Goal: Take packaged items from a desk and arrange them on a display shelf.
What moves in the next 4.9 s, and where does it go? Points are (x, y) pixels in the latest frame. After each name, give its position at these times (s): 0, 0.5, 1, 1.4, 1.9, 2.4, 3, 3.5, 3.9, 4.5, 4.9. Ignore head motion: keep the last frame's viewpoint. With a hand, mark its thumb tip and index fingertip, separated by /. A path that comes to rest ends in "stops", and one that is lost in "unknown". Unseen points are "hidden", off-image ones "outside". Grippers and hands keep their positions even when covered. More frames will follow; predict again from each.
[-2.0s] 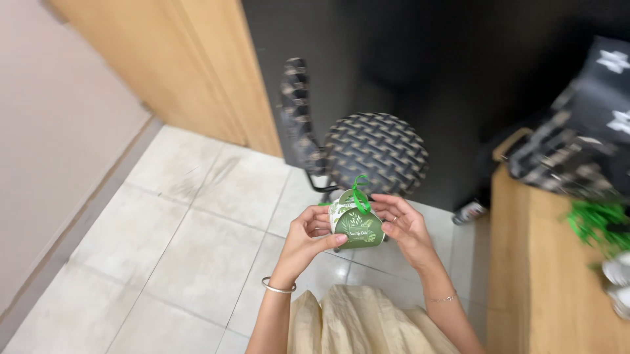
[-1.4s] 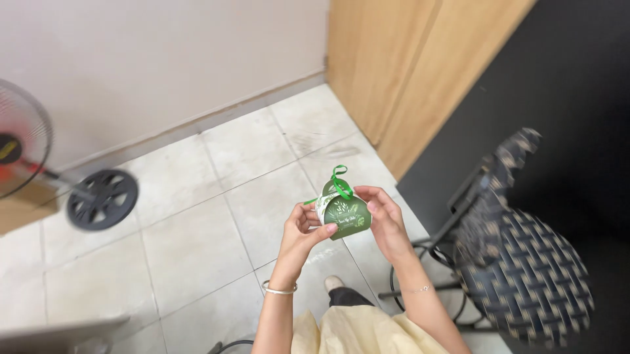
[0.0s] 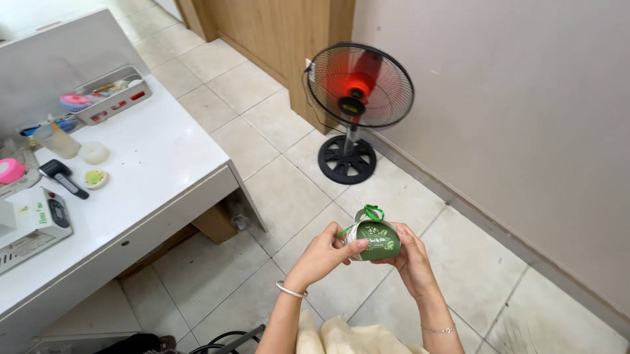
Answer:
green and white gift box with green ribbon: (373, 239) (325, 144) (299, 75) (255, 45) (203, 3) outside outside outside outside outside outside
left hand: (365, 244)/(345, 244) (315, 141)/(309, 152) (289, 74)/(287, 86) (245, 42)/(245, 56) outside/(195, 17) outside outside outside outside outside outside
right hand: (402, 227)/(380, 226) (344, 131)/(330, 140) (313, 63)/(304, 71) (268, 35)/(261, 43) outside/(209, 5) outside outside outside outside outside outside

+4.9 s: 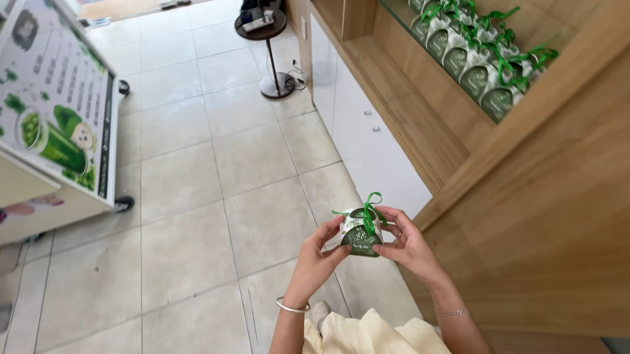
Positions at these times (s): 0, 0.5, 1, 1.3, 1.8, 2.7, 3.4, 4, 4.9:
green and white gift box with green ribbon: (361, 232) (340, 123) (359, 27) (380, 5) outside outside hidden hidden hidden
left hand: (349, 247)/(343, 216) (335, 140)/(335, 101) (353, 43)/(355, 13) (370, 21)/outside (401, 5)/outside (393, 24)/(403, 5) (405, 210)/(412, 216) outside outside
right hand: (374, 248)/(374, 209) (349, 147)/(361, 113) (362, 47)/(373, 21) (384, 27)/(394, 14) (413, 19)/(417, 10) (400, 63)/(408, 57) (386, 231)/(392, 239) outside outside

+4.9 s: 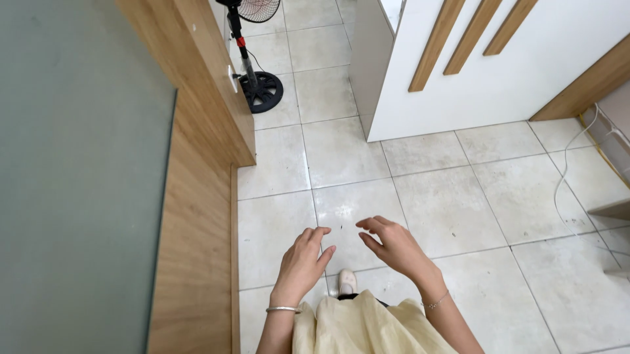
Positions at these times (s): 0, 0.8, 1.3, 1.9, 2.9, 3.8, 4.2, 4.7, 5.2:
left hand: (333, 248)/(327, 231) (318, 61)/(316, 57) outside outside outside outside outside outside outside
right hand: (361, 235)/(358, 228) (342, 61)/(342, 61) outside outside outside outside outside outside outside

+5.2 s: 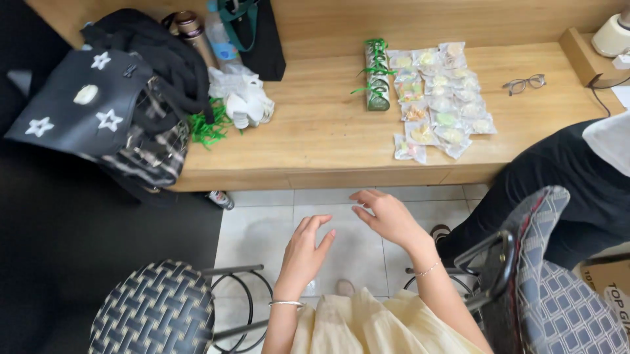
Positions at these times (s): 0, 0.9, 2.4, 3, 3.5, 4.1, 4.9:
green and white gift box with green ribbon: (378, 99) (378, 99) (378, 103) (355, 120) (304, 172) (283, 324) outside
left hand: (333, 232)/(329, 217) (361, 106)/(361, 95) (372, 105)/(373, 89) (357, 119)/(331, 114) (316, 173)/(289, 177) (305, 328)/(278, 334) outside
right hand: (355, 209)/(354, 200) (395, 124)/(395, 115) (395, 114)/(385, 91) (368, 117)/(355, 107) (312, 157)/(296, 158) (278, 303)/(263, 313) outside

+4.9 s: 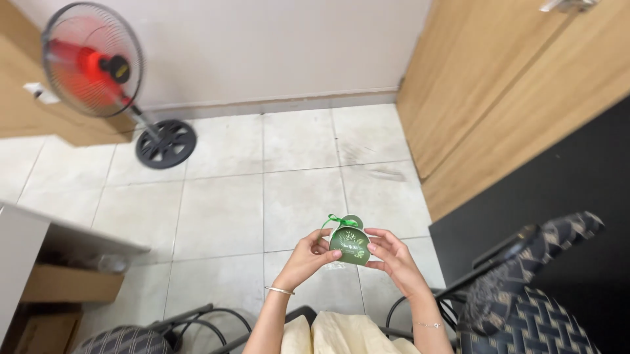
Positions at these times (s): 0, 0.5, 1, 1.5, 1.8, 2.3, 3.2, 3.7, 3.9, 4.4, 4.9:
green and white gift box with green ribbon: (349, 243) (288, 184) (187, 120) (118, 111) (72, 82) outside outside outside outside outside outside
left hand: (340, 253)/(335, 233) (290, 199)/(280, 188) (199, 139)/(192, 137) (139, 130)/(134, 138) (97, 102)/(92, 114) (13, 109)/(11, 123) outside outside outside outside outside
right hand: (371, 244)/(365, 232) (312, 183)/(307, 178) (218, 121)/(216, 123) (142, 108)/(142, 114) (95, 83)/(97, 92) (16, 91)/(19, 100) outside outside outside outside outside

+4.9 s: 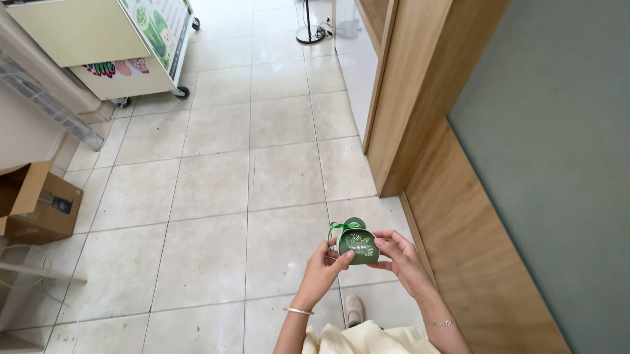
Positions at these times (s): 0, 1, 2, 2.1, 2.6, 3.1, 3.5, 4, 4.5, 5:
green and white gift box with green ribbon: (357, 244) (324, 59) outside outside outside outside outside outside stops
left hand: (351, 254)/(339, 239) (316, 61)/(316, 59) outside outside outside outside outside outside outside outside
right hand: (380, 239)/(372, 235) (331, 62)/(338, 55) outside outside outside outside outside outside outside outside

